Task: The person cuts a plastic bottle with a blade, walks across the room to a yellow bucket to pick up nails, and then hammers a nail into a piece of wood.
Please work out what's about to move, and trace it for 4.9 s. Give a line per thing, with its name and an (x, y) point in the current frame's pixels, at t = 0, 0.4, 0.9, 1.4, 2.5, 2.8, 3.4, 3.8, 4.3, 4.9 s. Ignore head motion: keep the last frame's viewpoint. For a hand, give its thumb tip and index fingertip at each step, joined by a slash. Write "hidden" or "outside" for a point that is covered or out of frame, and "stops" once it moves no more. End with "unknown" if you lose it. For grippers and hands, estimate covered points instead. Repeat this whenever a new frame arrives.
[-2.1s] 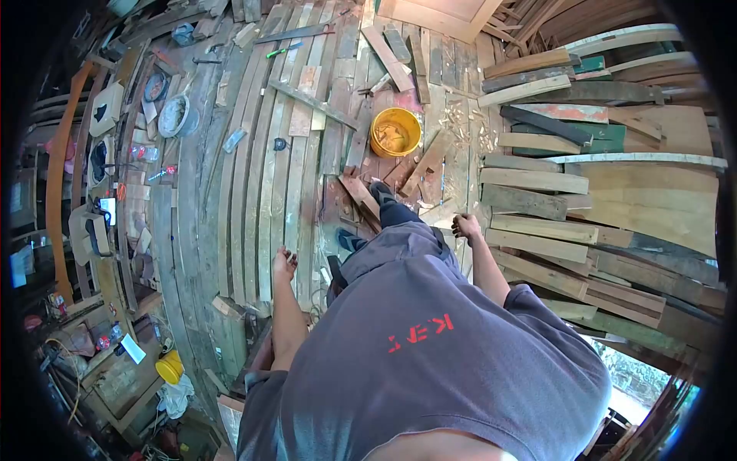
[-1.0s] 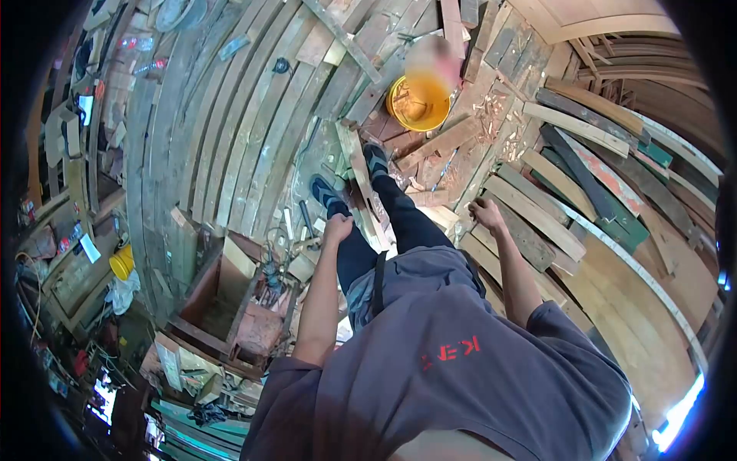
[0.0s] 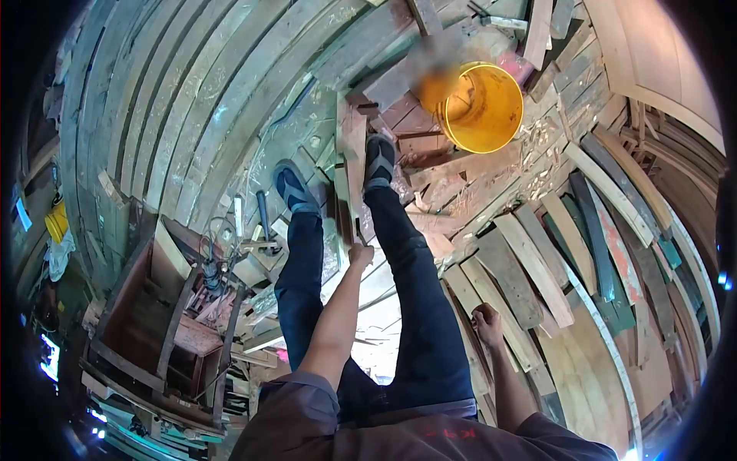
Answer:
white-painted wood block: (346, 213) (346, 213) (345, 204) (335, 214) (343, 203) (340, 214) (344, 214) (345, 201) (333, 214) (354, 199)
left hand: (371, 246)/(367, 253) (320, 219)/(302, 208) (364, 183)/(343, 178) (329, 187)/(317, 181) (342, 180)/(324, 168) (335, 196)/(317, 184) (344, 197)/(318, 183) (348, 198)/(321, 186) (339, 214)/(314, 202) (352, 200)/(327, 182)
right hand: (476, 312)/(474, 316) (477, 315)/(474, 319) (469, 322)/(465, 325) (470, 324)/(466, 328) (458, 322)/(452, 322) (456, 324)/(450, 320) (455, 325)/(453, 318) (453, 324)/(452, 318) (455, 326)/(451, 320) (465, 324)/(462, 319)

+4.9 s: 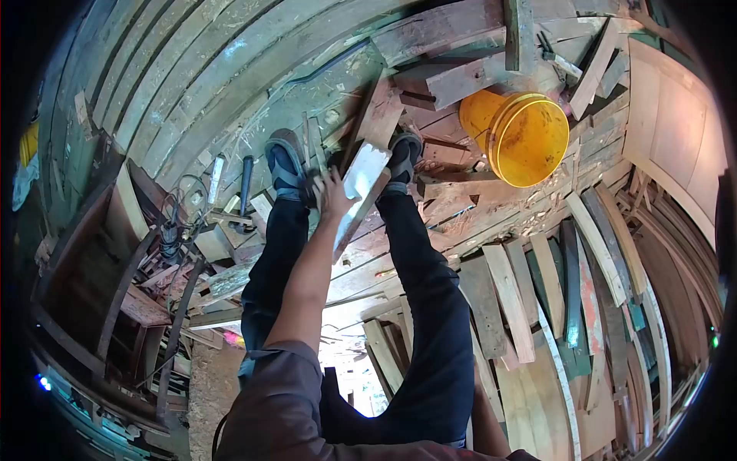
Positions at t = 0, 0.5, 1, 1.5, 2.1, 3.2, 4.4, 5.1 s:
left hand: (360, 196)/(336, 168) (365, 222)/(329, 192) (370, 225)/(333, 201) (350, 180)/(328, 163) (383, 171)/(341, 148) (303, 347)/(277, 327) (273, 358)/(263, 349) outside
right hand: (457, 358)/(454, 351) (461, 359)/(456, 357) (465, 360)/(460, 360) (473, 342)/(467, 344) (456, 278)/(458, 273) (442, 382)/(455, 366) (439, 338)/(442, 326) (523, 88)/(526, 88)

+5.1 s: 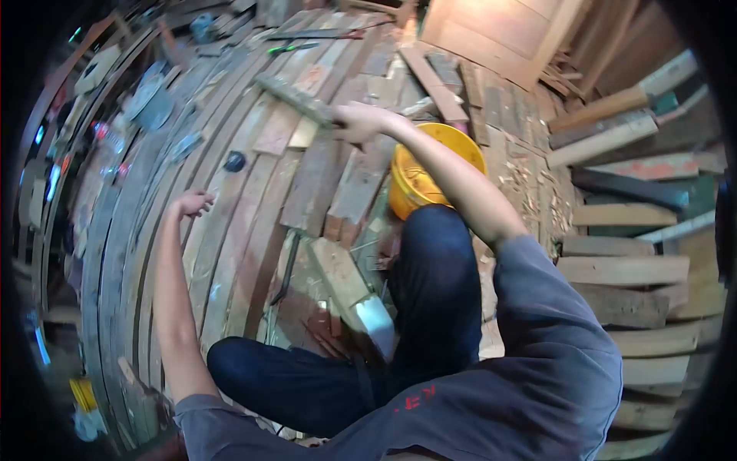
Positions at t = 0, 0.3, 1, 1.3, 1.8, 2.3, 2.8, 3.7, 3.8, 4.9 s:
yellow plastic bucket: (435, 171) (435, 171) (435, 171) (435, 171) (434, 192) (426, 193) (407, 126) (253, 192) (259, 193) (286, 199)
left hand: (214, 196)/(210, 205) (234, 189)/(235, 198) (241, 235)/(234, 240) (258, 236)/(248, 239) (273, 239)/(264, 243) (284, 221)/(276, 226) (306, 165)/(295, 154) (181, 197)/(173, 196) (186, 193)/(178, 192) (226, 188)/(214, 181)
right hand: (336, 139)/(345, 138) (201, 167)/(219, 160) (389, 175)/(399, 167) (437, 223)/(440, 208) (479, 229)/(478, 222) (478, 200)/(480, 199) (488, 109)/(489, 96) (278, 131)/(292, 120) (268, 132)/(279, 120) (273, 219)/(274, 218)

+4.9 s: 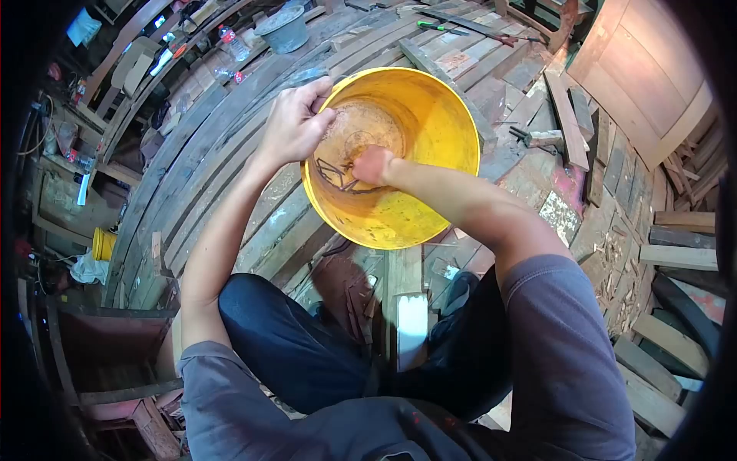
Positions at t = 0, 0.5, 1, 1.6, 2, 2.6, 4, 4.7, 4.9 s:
left hand: (330, 113)/(320, 102) (324, 109)/(313, 100) (325, 108)/(310, 98) (326, 106)/(312, 97) (324, 105)/(307, 97) (323, 105)/(303, 97) (326, 107)/(310, 100) stops
right hand: (366, 174)/(368, 174) (372, 143)/(373, 144) (383, 146)/(373, 141) (372, 137)/(365, 139) (371, 139)/(365, 141) (385, 164)/(378, 158) (386, 189)/(379, 186) (380, 188)/(372, 185) (378, 190)/(370, 189)

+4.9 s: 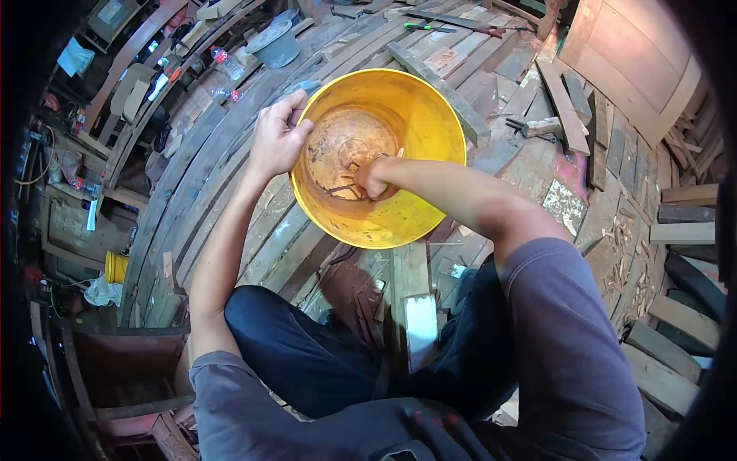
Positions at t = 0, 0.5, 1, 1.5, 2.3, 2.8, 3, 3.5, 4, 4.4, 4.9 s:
yellow plastic bucket: (377, 158) (375, 159) (375, 159) (374, 158) (356, 146) (260, 203) (231, 225) (212, 244) stops
rusty nail: hidden hidden hidden hidden (347, 157) (333, 76) (354, 77) (370, 93) (436, 83) (441, 57) (428, 129)
left hand: (308, 121)/(292, 116) (306, 123)/(292, 117) (305, 123)/(293, 117) (303, 122)/(290, 116) (285, 117)/(276, 113) (212, 216)/(216, 205) (192, 246)/(195, 237) (177, 262)/(178, 262) stops
right hand: (376, 194)/(369, 194) (351, 173)/(351, 176) (349, 169)/(349, 174) (349, 169)/(346, 171) (344, 154)/(342, 157) (333, 58)/(308, 44) (347, 53)/(341, 52) (354, 69)/(367, 78) (423, 60)/(441, 77) (421, 10)/(440, 1) (404, 89)/(421, 51)

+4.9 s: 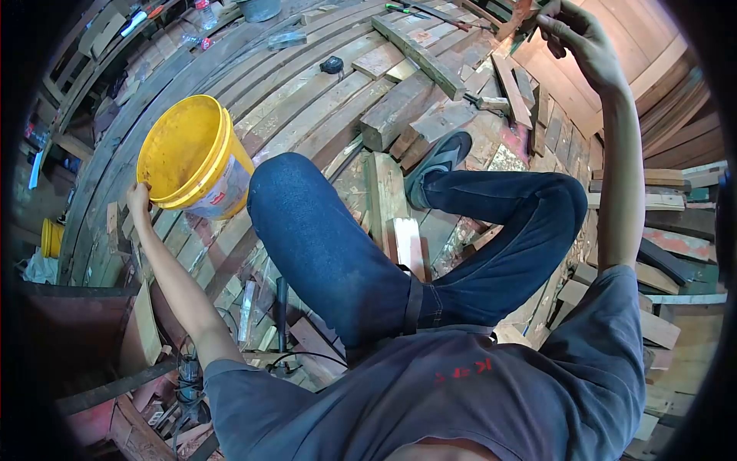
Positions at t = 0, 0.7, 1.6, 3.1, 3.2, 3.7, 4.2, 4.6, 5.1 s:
yellow plastic bucket: (196, 158) (195, 158) (190, 160) (176, 171) stops
rusty nail: (533, 31) (605, 71) (594, 80) (321, 158) (322, 160) (322, 160) (317, 160) (327, 148) (329, 143)
black-handled hammer: (282, 317) (282, 317) (282, 317) hidden hidden hidden (192, 262) (263, 178) (322, 159)
left hand: (144, 185)/(145, 185) (144, 184)/(145, 183) (141, 194)/(140, 190) (243, 297)/(240, 301) (242, 299)/(240, 303) (243, 312)/(241, 316) (209, 269)/(209, 274) (271, 173)/(254, 167) (329, 164)/(319, 150)
right hand: (538, 18)/(536, 12) (618, 63)/(614, 66) (608, 71)/(606, 73) (320, 152)/(317, 152) (321, 153)/(317, 153) (320, 153)/(317, 154) (318, 154)/(315, 152) (327, 140)/(324, 139) (326, 135)/(325, 137)

